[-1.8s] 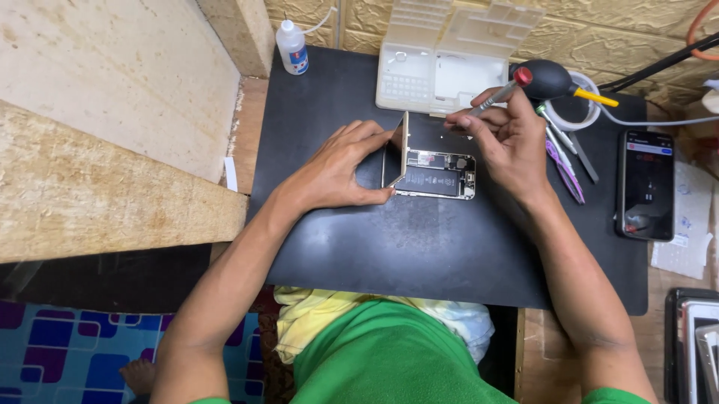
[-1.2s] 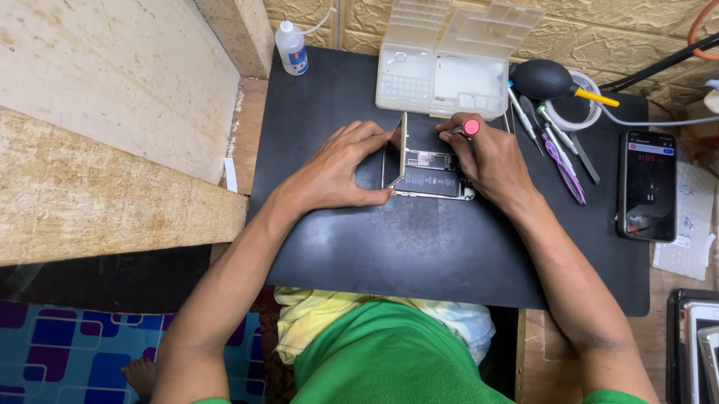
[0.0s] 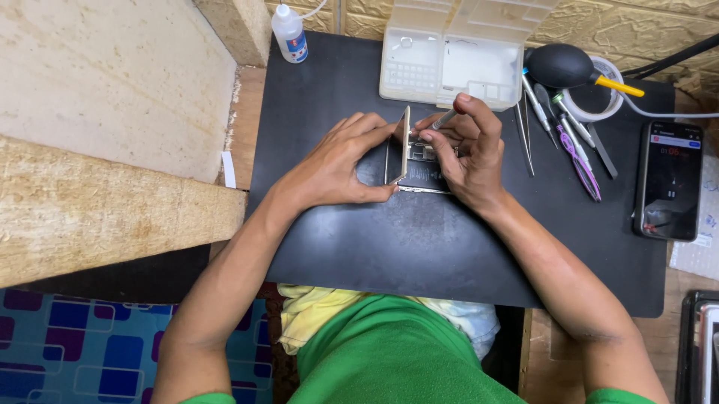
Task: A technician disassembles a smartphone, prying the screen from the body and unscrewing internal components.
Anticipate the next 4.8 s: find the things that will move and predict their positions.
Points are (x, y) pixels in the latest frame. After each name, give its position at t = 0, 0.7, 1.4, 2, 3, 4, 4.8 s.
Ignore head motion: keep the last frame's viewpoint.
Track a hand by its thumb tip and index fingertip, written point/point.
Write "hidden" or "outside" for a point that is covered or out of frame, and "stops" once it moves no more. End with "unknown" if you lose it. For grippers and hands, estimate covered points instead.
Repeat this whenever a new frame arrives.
red-capped precision screwdriver: (443, 120) (428, 127) (433, 117) (434, 122) (497, 106) (507, 101) (434, 121)
right hand: (429, 133)/(466, 93) (423, 139)/(445, 99) (425, 133)/(448, 88) (420, 140)/(456, 90) (468, 121)/(481, 105) (483, 111)/(493, 94) (420, 138)/(449, 92)

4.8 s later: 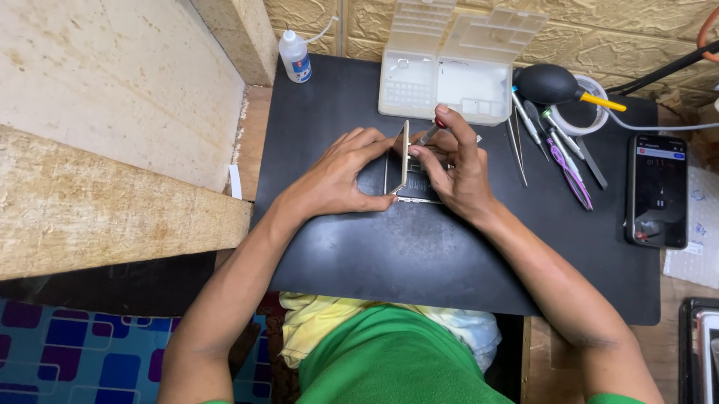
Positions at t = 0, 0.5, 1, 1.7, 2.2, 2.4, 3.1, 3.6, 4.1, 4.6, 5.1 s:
red-capped precision screwdriver: (429, 135) (428, 134) (423, 137) (418, 136) (429, 130) (431, 128) (459, 115) (470, 123) (465, 129) (481, 117) (425, 146)
right hand: (416, 151)/(442, 107) (414, 151)/(437, 109) (418, 152)/(431, 112) (413, 157)/(425, 113) (425, 148)/(445, 97) (424, 148)/(448, 95) (435, 136)/(504, 76) (450, 136)/(455, 123) (447, 138)/(449, 127) (455, 129)/(462, 116) (415, 160)/(440, 116)

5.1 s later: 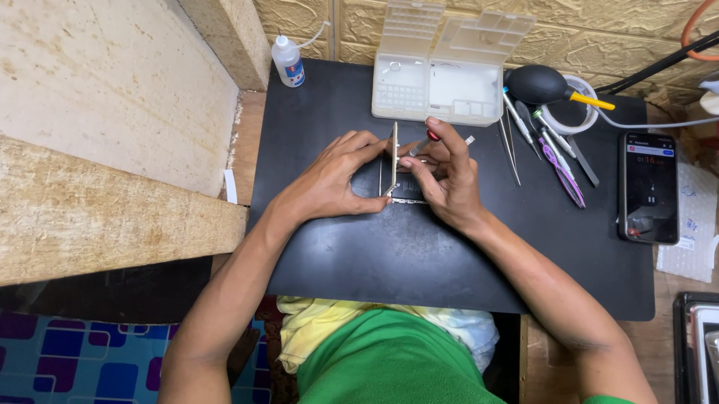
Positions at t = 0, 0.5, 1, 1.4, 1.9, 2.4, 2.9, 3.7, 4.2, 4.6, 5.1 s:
red-capped precision screwdriver: (418, 147) (414, 149) (412, 151) (414, 154) (417, 152) (457, 122) (462, 122) (466, 122) (424, 137) (423, 139) (416, 134)
right hand: (409, 162)/(433, 117) (408, 164)/(425, 125) (411, 163)/(423, 123) (410, 171)/(426, 131) (416, 164)/(432, 122) (430, 142)/(504, 77) (445, 132)/(450, 119) (451, 131)/(456, 119) (411, 151)/(442, 103) (412, 151)/(437, 108) (405, 149)/(427, 97)

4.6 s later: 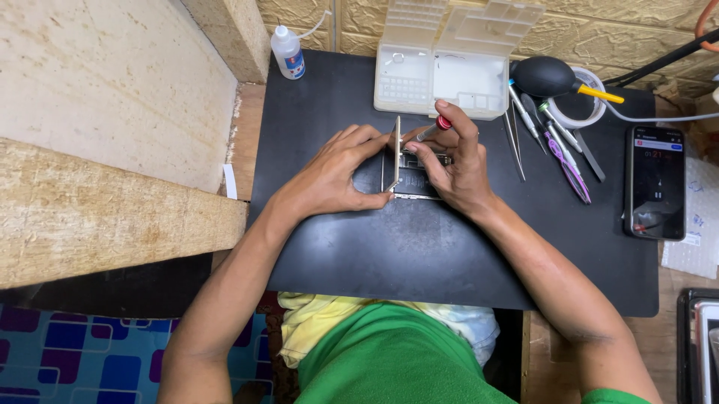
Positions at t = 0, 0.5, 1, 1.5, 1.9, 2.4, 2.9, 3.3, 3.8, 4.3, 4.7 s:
red-capped precision screwdriver: (427, 132) (420, 127) (424, 126) (429, 127) (440, 118) (428, 126) (432, 130) (459, 111) (498, 94) (457, 115) (441, 125)
right hand: (415, 145)/(442, 101) (409, 144)/(431, 89) (415, 140)/(440, 89) (419, 143)/(450, 90) (417, 135)/(467, 81) (415, 145)/(449, 89) (416, 147)/(457, 94) (437, 116)/(499, 67) (477, 101)/(548, 55) (449, 125)/(469, 87) (442, 130)/(441, 107)

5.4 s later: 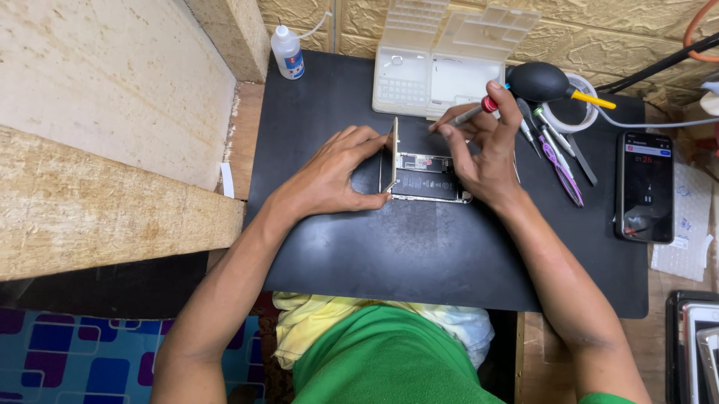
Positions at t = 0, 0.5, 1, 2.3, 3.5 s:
red-capped precision screwdriver: (463, 117) (435, 133) (461, 125) (413, 189) (447, 139)
right hand: (448, 128)/(496, 82) (417, 149)/(454, 107) (459, 145)/(472, 83) (398, 167)/(401, 166) (435, 135)/(436, 134)

